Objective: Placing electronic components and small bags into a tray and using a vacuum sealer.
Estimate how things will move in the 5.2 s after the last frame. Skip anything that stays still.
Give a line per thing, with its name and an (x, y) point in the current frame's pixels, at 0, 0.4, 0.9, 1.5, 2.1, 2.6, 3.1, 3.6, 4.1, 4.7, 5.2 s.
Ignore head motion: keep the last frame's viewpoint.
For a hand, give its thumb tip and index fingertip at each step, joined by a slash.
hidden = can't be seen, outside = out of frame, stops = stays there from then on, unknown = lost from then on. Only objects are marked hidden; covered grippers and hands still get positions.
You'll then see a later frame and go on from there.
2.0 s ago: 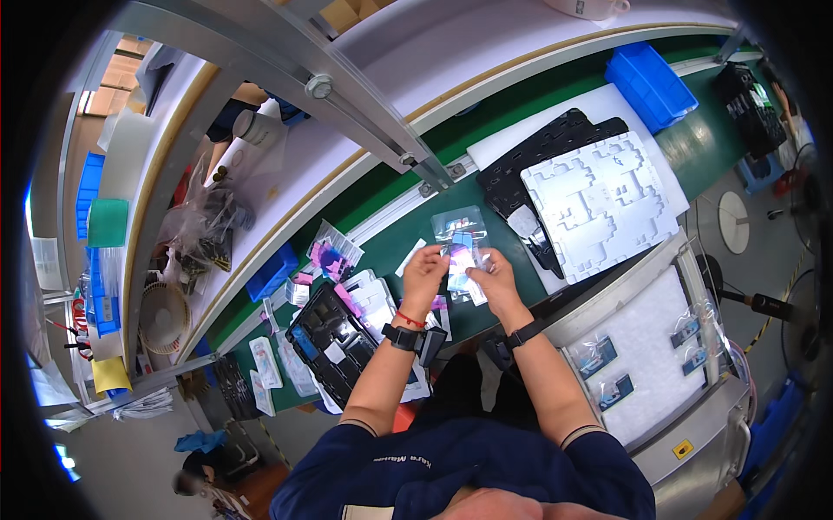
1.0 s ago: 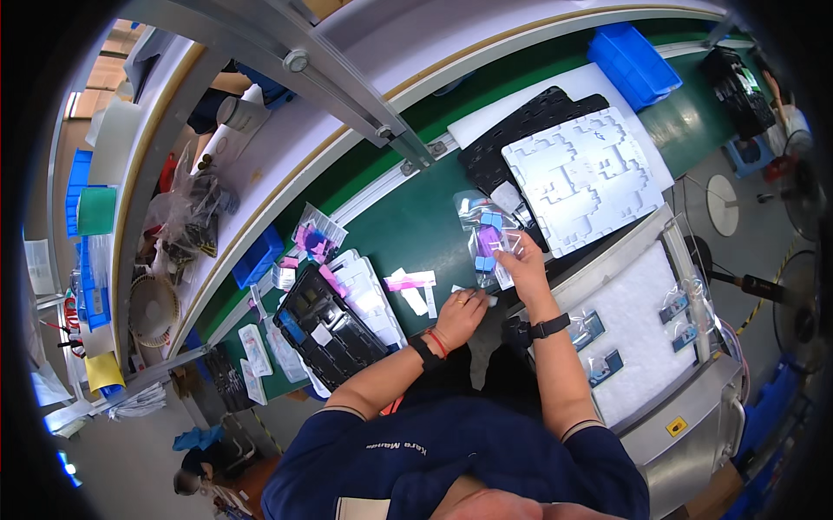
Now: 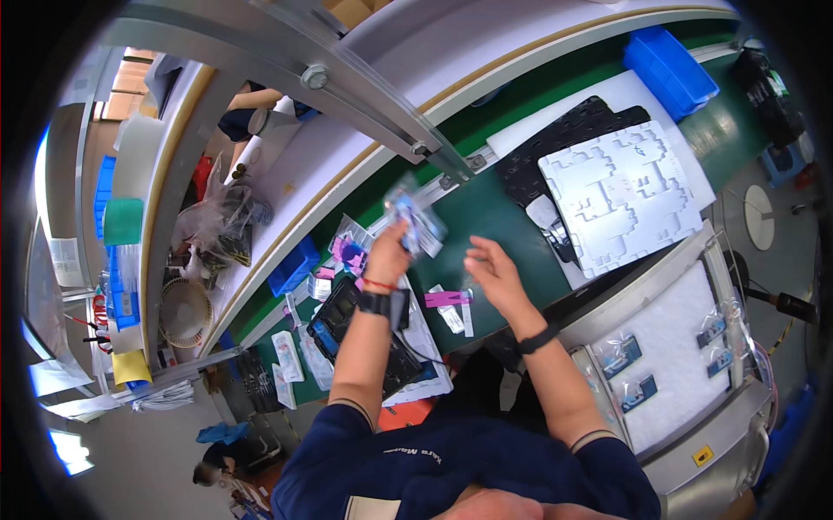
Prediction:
sealed battery pouch: (712, 329) (712, 329) (712, 329) (712, 329) (713, 336) (556, 317) (531, 322) (515, 331) (496, 318) (491, 311) (493, 297)
pink and white adhesive strips: (449, 304) (449, 304) (449, 304) (449, 304) (449, 304) (455, 307) (473, 326) (465, 330) (461, 322) (481, 331) (489, 328)
left hand: (399, 220)/(406, 216) (333, 183)/(325, 175) (323, 138)/(312, 132) (342, 168)/(339, 159) (469, 337)/(433, 310) (479, 344)/(463, 305) (473, 338)/(475, 314) (461, 332)/(463, 310) (455, 327)/(462, 306) (475, 338)/(482, 318) (470, 333)/(455, 299)
right hand: (468, 266)/(471, 247) (518, 336)/(517, 320) (538, 354)/(542, 338) (680, 354)/(685, 354) (713, 329)/(721, 333) (563, 330)/(573, 336) (539, 332)/(543, 333) (520, 335)/(520, 328) (501, 328)/(503, 325) (497, 321)/(497, 320) (495, 312)/(494, 296)

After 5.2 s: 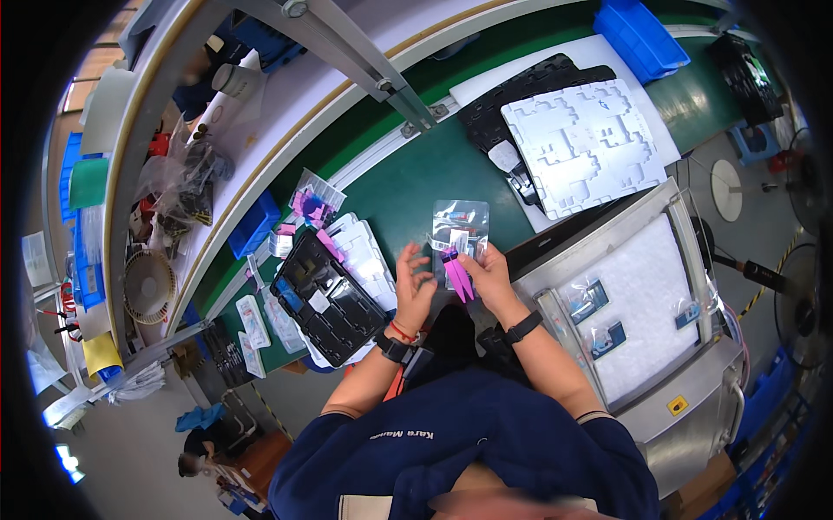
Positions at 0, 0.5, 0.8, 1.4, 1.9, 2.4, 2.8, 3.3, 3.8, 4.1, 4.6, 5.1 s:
sealed battery pouch: (459, 240) (435, 210) (346, 144) hidden hidden hidden hidden hidden hidden hidden hidden hidden
sealed battery pouch: (690, 312) (690, 312) (690, 312) (690, 312) (690, 312) (672, 295) (651, 276) (611, 244) (470, 206) (438, 217) (360, 229) (320, 230)
pink and white adhesive strips: (457, 272) (433, 244) (340, 168) hidden hidden hidden hidden hidden hidden hidden hidden hidden
white adhesive strips: (254, 272) (254, 272) (254, 272) (254, 272) (254, 272) (254, 272) (254, 272) (254, 272) (249, 266) (250, 261) (229, 284) (281, 254)
left hand: (437, 278)/(421, 245) (424, 224)/(427, 220) (329, 156)/(335, 157) (315, 96)/(314, 94) (377, 117)/(383, 114) (389, 206)/(382, 202) (275, 296)/(275, 294) (276, 262)/(269, 273) (278, 259)/(267, 267) (277, 254)/(267, 261) (253, 271)/(253, 267) (324, 247)/(316, 249)
right hand: (462, 257)/(461, 242) (446, 232)/(447, 221) (463, 265)/(460, 254) (480, 315)/(483, 305) (492, 311)/(496, 303) (696, 310)/(699, 319) (697, 308)/(704, 312) (610, 244)/(624, 245) (493, 231)/(506, 239) (466, 234)/(479, 244) (374, 239)/(373, 226) (320, 249)/(323, 234)

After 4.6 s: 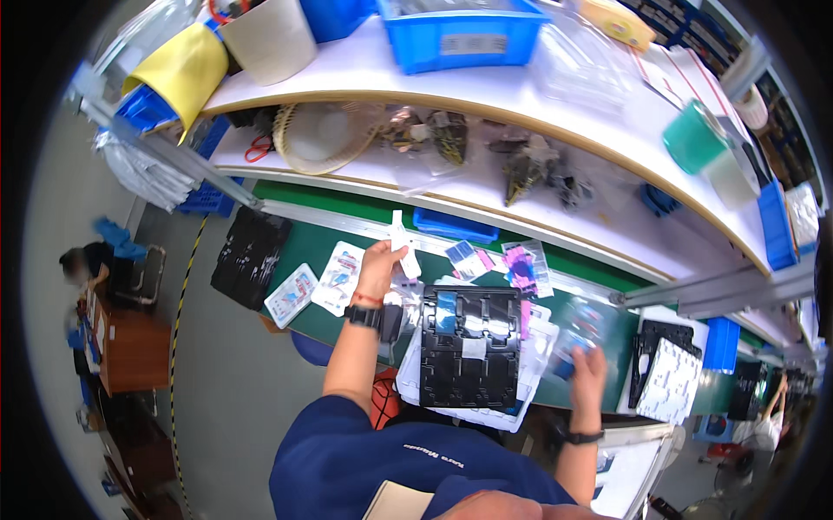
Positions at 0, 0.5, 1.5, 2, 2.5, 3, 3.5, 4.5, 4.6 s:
sealed battery pouch: (577, 338) (529, 299) (578, 195) (517, 151) hidden hidden hidden hidden hidden
sealed battery pouch: (591, 487) (591, 487) (591, 487) (591, 487) (591, 487) (591, 487) (591, 487) (599, 465) (597, 463)
white adhesive strips: (404, 244) (529, 303) (519, 181) (513, 146) hidden hidden hidden hidden hidden
left hand: (405, 247)/(404, 243) (519, 313)/(511, 308) (370, 391)/(359, 379) (365, 405)/(356, 399) (366, 393)/(358, 385) (472, 375)/(473, 370) (564, 456)/(567, 454) (594, 448)/(604, 436) (594, 449)/(603, 436)
right hand: (575, 351)/(577, 341) (520, 314)/(525, 303) (584, 201)/(584, 190) (524, 153)/(525, 154) (559, 211)/(563, 201) (567, 459)/(571, 458) (552, 481)/(563, 486) (596, 463)/(594, 463) (595, 461)/(593, 461)

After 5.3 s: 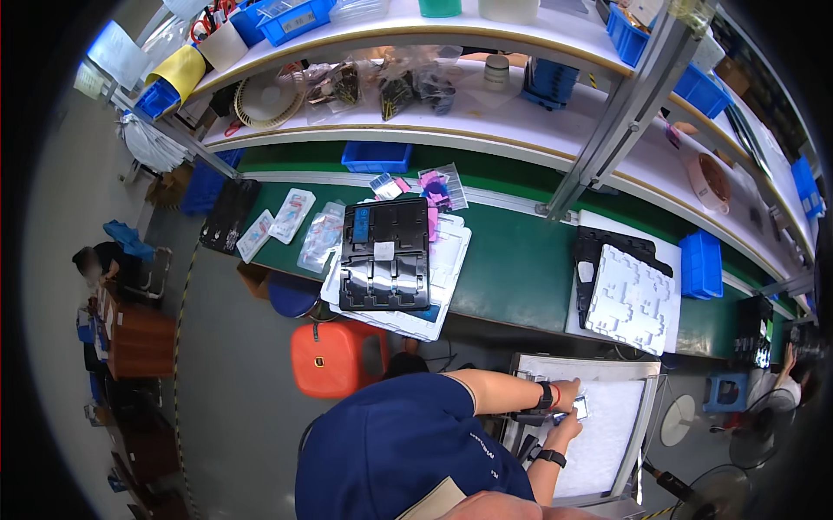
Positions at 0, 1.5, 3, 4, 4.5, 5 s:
sealed battery pouch: (573, 409) (355, 269) (348, 258) (483, 195) (494, 133) (577, 139)
sealed battery pouch: hidden (367, 280) (361, 271) (487, 200) (491, 135) (576, 140)
white and pink adhesive sheets: (388, 186) (389, 189) (384, 180) (465, 184) (474, 127) (566, 131)
left hand: (572, 413)/(570, 391) (366, 280)/(373, 271) (360, 267)/(362, 258) (406, 249)/(408, 226) (324, 294)/(332, 285) (323, 304)/(328, 297)
right hand: (575, 407)/(571, 408) (401, 212)/(421, 187) (406, 196)/(407, 188) (490, 197)/(488, 193) (496, 125)/(497, 120) (581, 132)/(582, 131)

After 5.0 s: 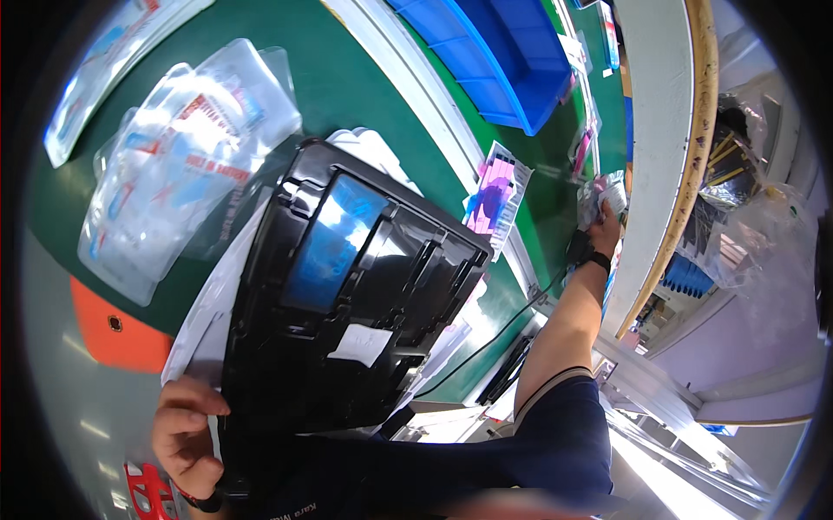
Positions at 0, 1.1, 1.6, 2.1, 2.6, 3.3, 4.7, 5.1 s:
sealed battery pouch: (600, 198) outside hidden hidden hidden hidden hidden hidden
sealed battery pouch: (600, 200) outside hidden hidden hidden hidden hidden hidden
white and pink adhesive sheets: (608, 192) outside hidden hidden hidden hidden hidden hidden
black plastic tray with white label: (354, 302) (354, 302) (354, 302) (354, 302) (378, 351) (444, 509) stops
blue phone battery: (333, 242) (333, 242) (333, 242) (333, 242) (340, 219) (380, 253) (536, 449) (515, 516)
clear printed plastic pouch: hidden hidden hidden hidden hidden (216, 107) (287, 290) (413, 491)
left hand: (219, 466)/(202, 413) (210, 432)/(202, 393) (210, 403)/(202, 370) (234, 367)/(222, 335) (250, 264)/(233, 202) (211, 184)/(198, 130) (248, 305)/(233, 301) (387, 472)/(377, 450)
right hand: (612, 205)/(611, 201) (607, 0)/outside (590, 148)/(588, 140) (481, 344)/(485, 340) (379, 353)/(403, 337) (367, 230)/(417, 225) (526, 402)/(566, 376) (517, 475)/(537, 462)

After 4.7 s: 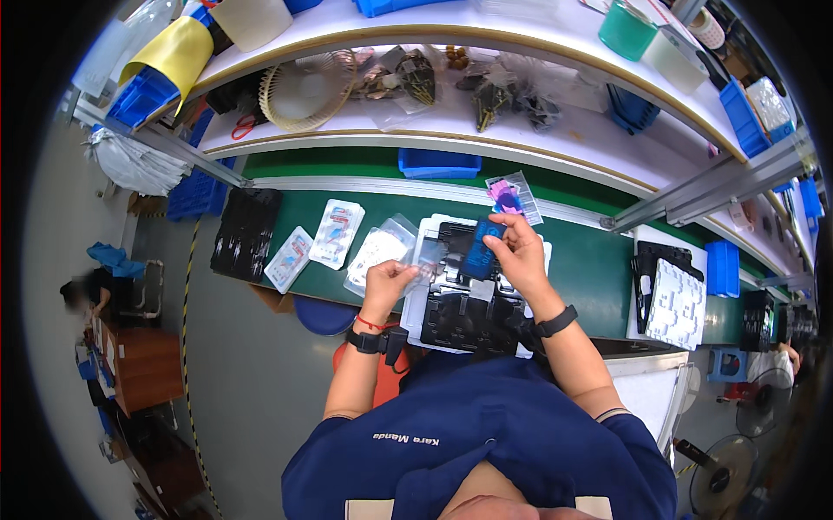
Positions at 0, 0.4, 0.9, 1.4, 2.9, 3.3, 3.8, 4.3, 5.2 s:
black plastic tray with white label: (476, 289) (476, 289) (476, 289) (481, 291) (673, 287) stops
blue phone battery: (483, 246) (472, 262) (535, 288) (575, 286) (575, 286) (575, 286) (575, 286) (575, 286) hidden
clear printed plastic pouch: (424, 265) (460, 286) (532, 283) (575, 286) (575, 286) (575, 286) (575, 286) (575, 286) hidden
blue phone battery: hidden hidden hidden hidden (508, 259) (506, 259) (512, 244) (486, 256) (579, 284)
clear printed plastic pouch: hidden hidden hidden hidden (375, 255) (378, 256) (382, 257) (460, 279) (579, 284)
left hand: (414, 271)/(411, 275) (453, 287)/(458, 291) (453, 290)/(445, 270) (438, 301)/(427, 294) (390, 280)/(382, 262) (383, 276)/(381, 273) (369, 264)/(368, 267) (445, 288)/(442, 285) (402, 245)/(384, 235)
right hand: (486, 241)/(491, 224) (478, 256)/(483, 248) (559, 257)/(549, 261) (528, 302)/(543, 291) (499, 258)/(515, 249) (498, 255)/(521, 236) (521, 237)/(524, 226) (493, 251)/(497, 237) (547, 263)/(555, 254)

